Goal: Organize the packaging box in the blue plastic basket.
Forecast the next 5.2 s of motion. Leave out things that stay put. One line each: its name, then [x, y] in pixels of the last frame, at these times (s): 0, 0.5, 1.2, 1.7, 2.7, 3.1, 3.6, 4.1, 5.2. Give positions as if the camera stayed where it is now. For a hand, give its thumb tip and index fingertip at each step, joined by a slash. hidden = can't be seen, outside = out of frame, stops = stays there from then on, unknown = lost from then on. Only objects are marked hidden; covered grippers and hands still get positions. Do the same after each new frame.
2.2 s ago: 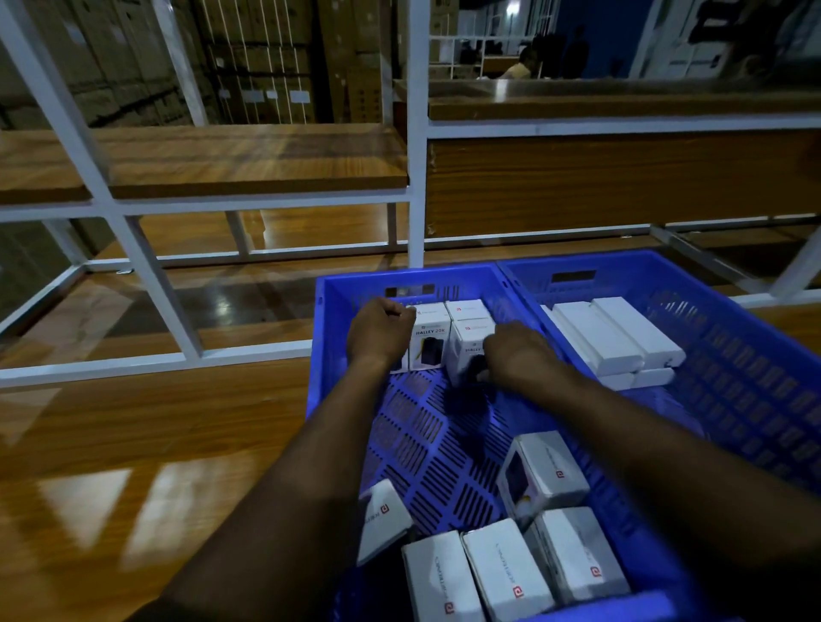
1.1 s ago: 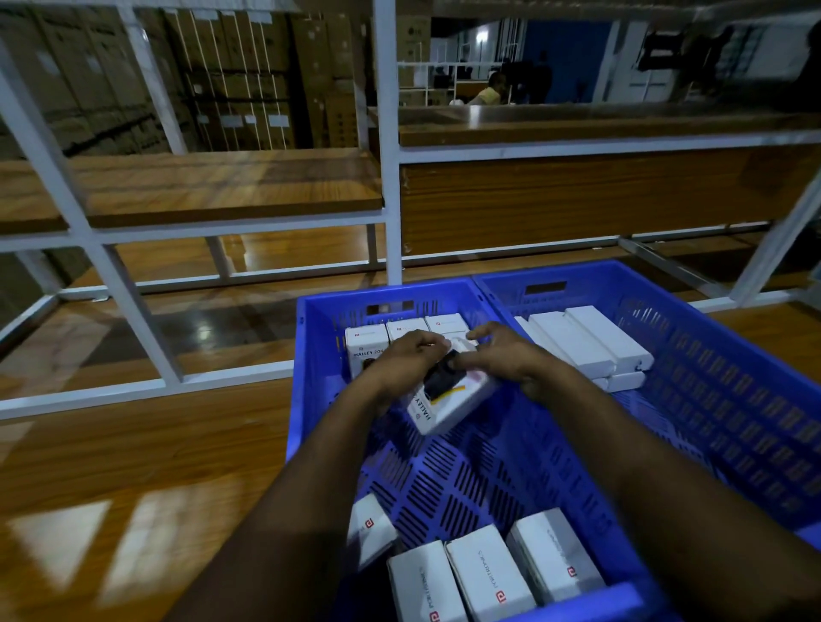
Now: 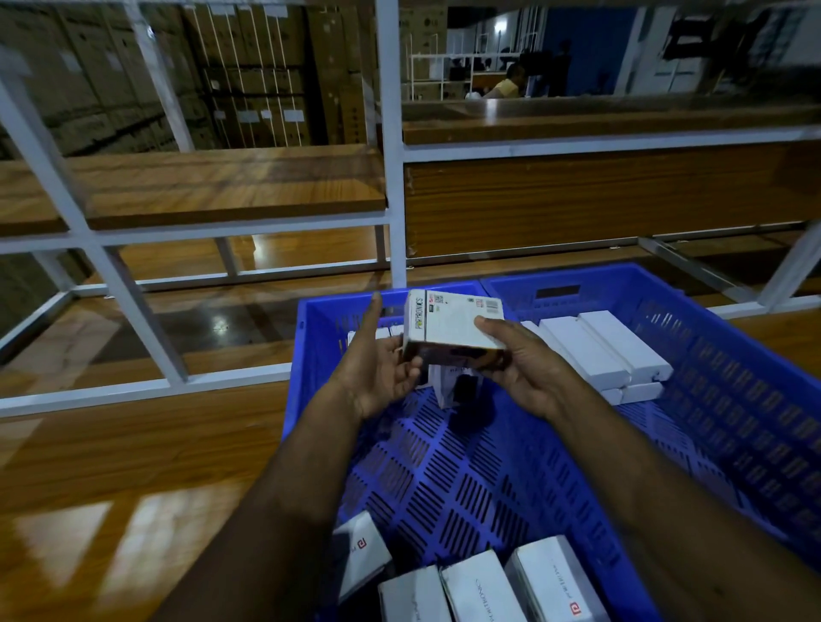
small white power bank box: [453, 326] [436, 342] [406, 347] [411, 346] [410, 375] [407, 383] [394, 399] stops
small white power bank box: [361, 553] [361, 553] [361, 553] [361, 553] [361, 553] [361, 553] [350, 558] [402, 420] [428, 342]
left hand: [387, 298]/[435, 338] [406, 317]/[413, 328] [389, 304]/[420, 321] [403, 305]/[428, 326] [351, 312]/[346, 326] [371, 320]/[376, 340] [345, 324]/[351, 331] [373, 331]/[377, 348] [405, 314]/[447, 338]
right hand: [472, 323]/[473, 325] [474, 317]/[442, 335] [445, 329]/[441, 303] [430, 338]/[446, 300] [437, 366]/[416, 344] [418, 392]/[418, 335] [371, 563]/[327, 520] [407, 398]/[410, 366] [452, 311]/[431, 327]

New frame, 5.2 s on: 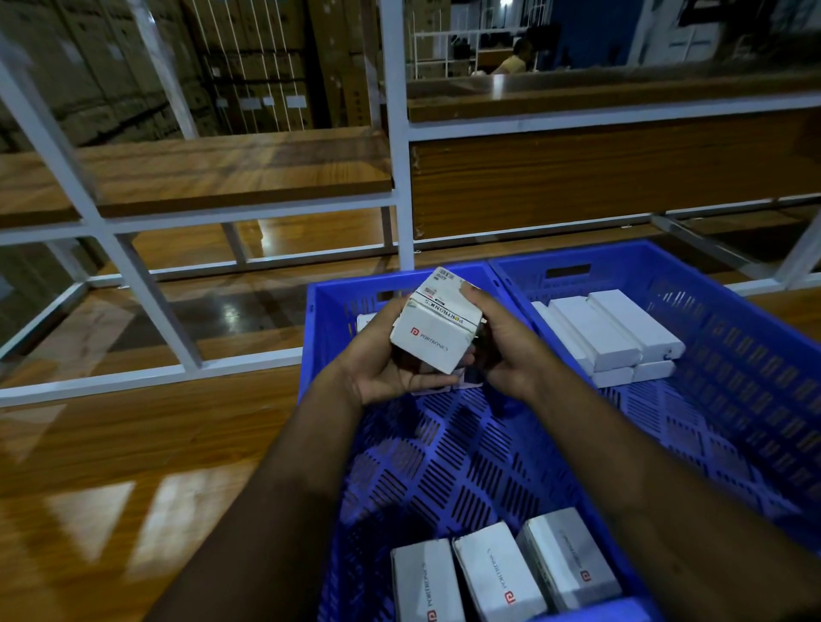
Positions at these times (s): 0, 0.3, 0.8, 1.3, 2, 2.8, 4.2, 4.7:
small white power bank box: [437, 321] [445, 299] [394, 320] [405, 337] [368, 330] [379, 365] [377, 377] [377, 377]
small white power bank box: [568, 558] [568, 558] [568, 558] [568, 558] [568, 558] [568, 558] [557, 544] [484, 385]
left hand: [413, 294]/[456, 317] [389, 279]/[414, 306] [380, 272]/[408, 290] [391, 310]/[411, 311] [280, 280]/[299, 299] [320, 280]/[327, 303] [477, 364]/[460, 359] [481, 418]/[468, 340]
right hand: [460, 289]/[439, 307] [459, 308]/[469, 301] [392, 352]/[399, 300] [413, 329]/[437, 279] [377, 339]/[375, 289] [399, 372]/[389, 317] [506, 506]/[523, 489] [469, 336]/[476, 356]

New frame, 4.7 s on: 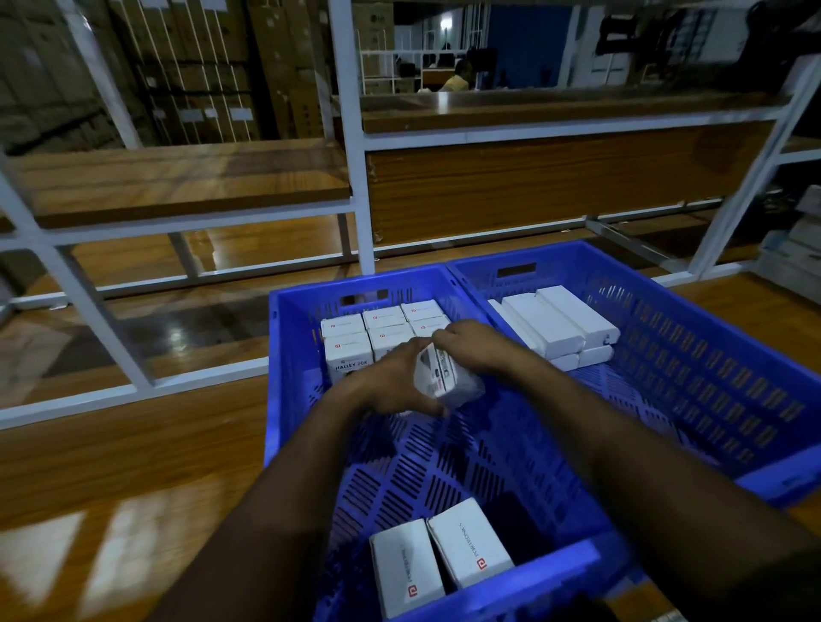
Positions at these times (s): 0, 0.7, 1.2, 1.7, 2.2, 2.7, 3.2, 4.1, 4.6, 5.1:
small white power bank box: [448, 375] [418, 327] [415, 299] [397, 330] [418, 308] [404, 305] [420, 336] [428, 358] [431, 363] [443, 367]
left hand: [447, 405]/[431, 335] [391, 297]/[426, 317] [381, 286]/[382, 301] [377, 294]/[396, 305] [385, 291]/[400, 318] [381, 313]/[404, 308] [387, 343]/[408, 323] [355, 317]/[363, 319] [355, 318]/[364, 323] [376, 322]/[384, 332]
right hand: [432, 330]/[439, 349] [440, 292]/[423, 305] [432, 307]/[424, 310] [418, 314]/[399, 333] [416, 344]/[429, 293] [429, 303]/[439, 266] [410, 336]/[442, 277] [431, 385]/[443, 358] [426, 386]/[441, 346] [418, 497]/[448, 488]

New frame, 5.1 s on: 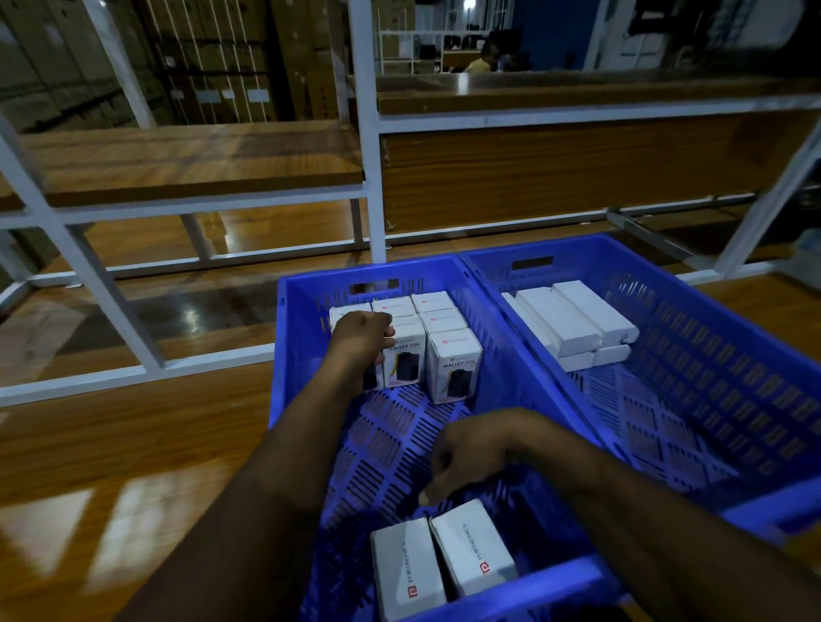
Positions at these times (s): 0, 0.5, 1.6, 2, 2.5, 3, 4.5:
small white power bank box: [472, 546] [476, 534] [435, 326] [407, 313] [421, 313] [389, 302] [403, 363]
left hand: [385, 313]/[393, 324] [393, 319]/[399, 329] [436, 336]/[400, 293] [379, 274]/[389, 304] [360, 264]/[391, 299] [382, 266]/[395, 288] [350, 281]/[339, 306]
right hand: [421, 495]/[453, 487] [432, 496]/[456, 495] [467, 283]/[450, 298] [439, 271]/[419, 277] [446, 296]/[414, 320] [396, 349]/[412, 304] [432, 365]/[409, 325]

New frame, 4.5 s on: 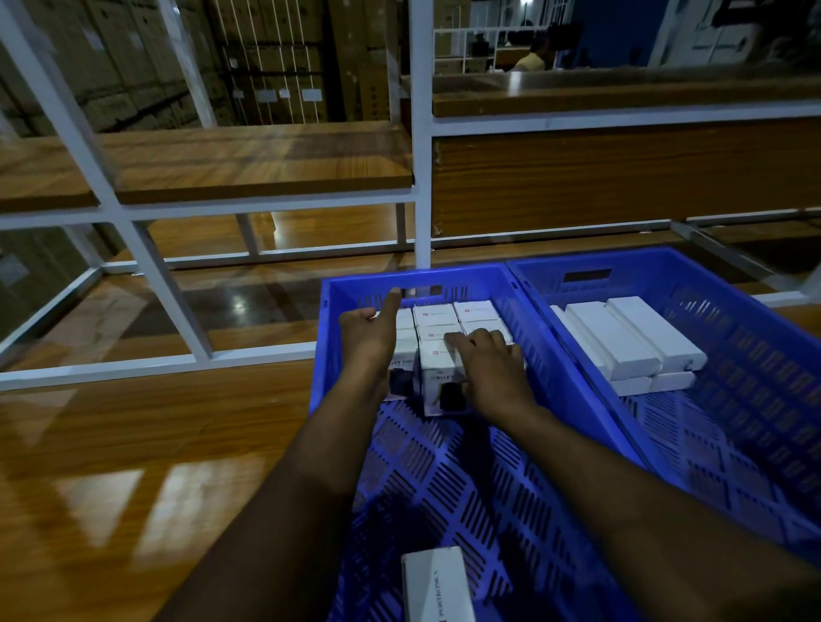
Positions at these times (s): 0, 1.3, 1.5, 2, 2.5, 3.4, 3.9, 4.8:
small white power bank box: [436, 586] [443, 595] [462, 558] [433, 389] [427, 341] [407, 326] [411, 331] [398, 369]
left hand: [394, 288]/[381, 313] [358, 326]/[353, 328] [361, 327]/[357, 329] [390, 334]/[379, 336] [384, 314]/[405, 344] [370, 319]/[407, 333] [422, 332]/[405, 334] [419, 372]/[362, 357]
right hand: [473, 379]/[451, 336] [392, 574]/[438, 569] [415, 516]/[453, 509] [455, 364]/[460, 369] [469, 335]/[452, 312] [435, 325]/[429, 337] [411, 346]/[434, 291] [426, 374]/[416, 343]

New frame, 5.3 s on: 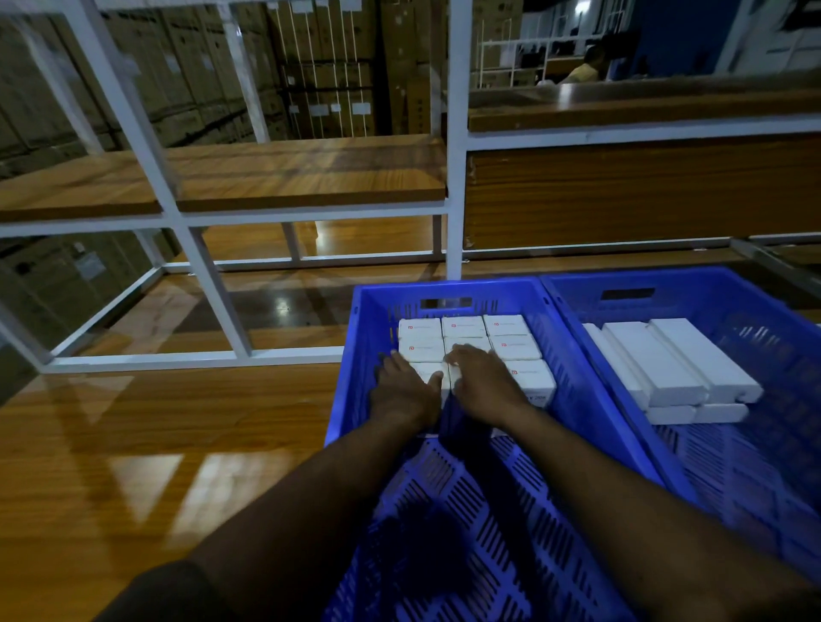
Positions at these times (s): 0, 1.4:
small white power bank box: [427, 385] [430, 407]
left hand: [437, 371]/[392, 350] [455, 358]/[442, 330]
right hand: [458, 377]/[446, 348] [464, 355]/[486, 329]

